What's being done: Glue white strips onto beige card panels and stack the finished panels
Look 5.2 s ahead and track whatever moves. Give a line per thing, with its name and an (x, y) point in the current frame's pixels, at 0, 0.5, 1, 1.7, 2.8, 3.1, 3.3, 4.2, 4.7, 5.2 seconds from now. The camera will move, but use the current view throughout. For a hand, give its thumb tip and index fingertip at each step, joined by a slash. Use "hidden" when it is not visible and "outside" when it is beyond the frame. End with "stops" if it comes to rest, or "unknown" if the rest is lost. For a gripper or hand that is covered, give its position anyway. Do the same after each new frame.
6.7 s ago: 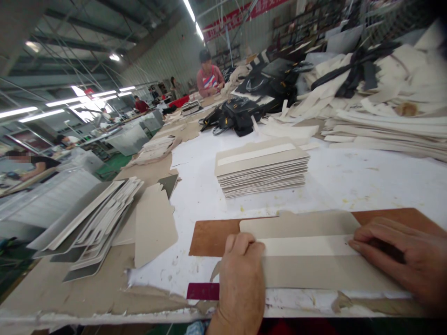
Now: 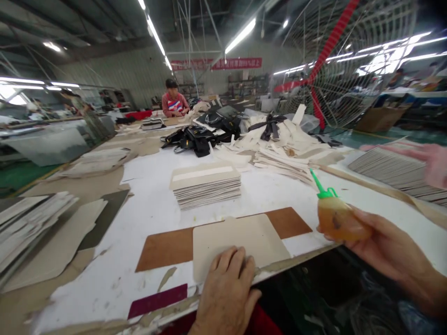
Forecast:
beige card panel: (237, 244) (240, 245) (241, 245) (241, 246) (241, 245) (240, 245) (240, 245) (248, 247) stops
amber glue bottle with green nozzle: (340, 221) (324, 242) (316, 236) (304, 226) (300, 221) (298, 221) (298, 223) (250, 231) (231, 236) (232, 232)
left hand: (261, 291)/(254, 259) (261, 290)/(256, 261) (261, 290)/(256, 261) (262, 290)/(256, 261) (260, 289)/(256, 261) (261, 288)/(256, 261) (261, 288)/(256, 262) (267, 291)/(255, 263) (267, 291)/(254, 268) (267, 290)/(254, 268)
right hand: (348, 208)/(332, 205) (316, 241)/(314, 231) (304, 236)/(310, 225) (290, 224)/(298, 222) (289, 221)/(295, 220) (287, 222)/(294, 221) (286, 224)/(293, 221) (246, 228)/(253, 224) (232, 234)/(237, 229) (232, 231)/(237, 225)

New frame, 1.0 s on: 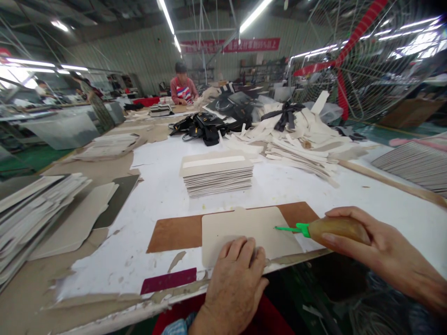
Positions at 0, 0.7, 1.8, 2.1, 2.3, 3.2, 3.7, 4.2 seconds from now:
beige card panel: (248, 235) (248, 236) (248, 235) (247, 235) (247, 236) (256, 238) stops
amber glue bottle with green nozzle: (337, 233) (324, 221) (320, 216) (317, 215) (318, 218) (267, 222) (246, 225) (246, 222)
right hand: (321, 231)/(325, 220) (305, 218)/(312, 216) (304, 215)/(309, 214) (302, 216)/(309, 215) (301, 218)/(307, 215) (258, 219)/(264, 215) (243, 224)/(248, 220) (243, 221)/(248, 215)

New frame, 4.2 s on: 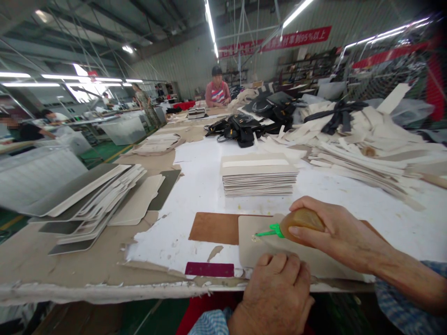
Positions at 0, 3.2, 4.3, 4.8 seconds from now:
beige card panel: (298, 247) (296, 231) (288, 244) (287, 243)
white strip: hidden (308, 253) (283, 239) (282, 238)
amber glue bottle with green nozzle: (302, 226) outside stops
left hand: (324, 300)/(306, 271) (247, 243)/(260, 224) (250, 231)/(240, 237) (250, 230)/(240, 235)
right hand: (289, 226)/(292, 221) (388, 248)/(350, 253) (328, 238)/(330, 240) (329, 237)/(331, 241)

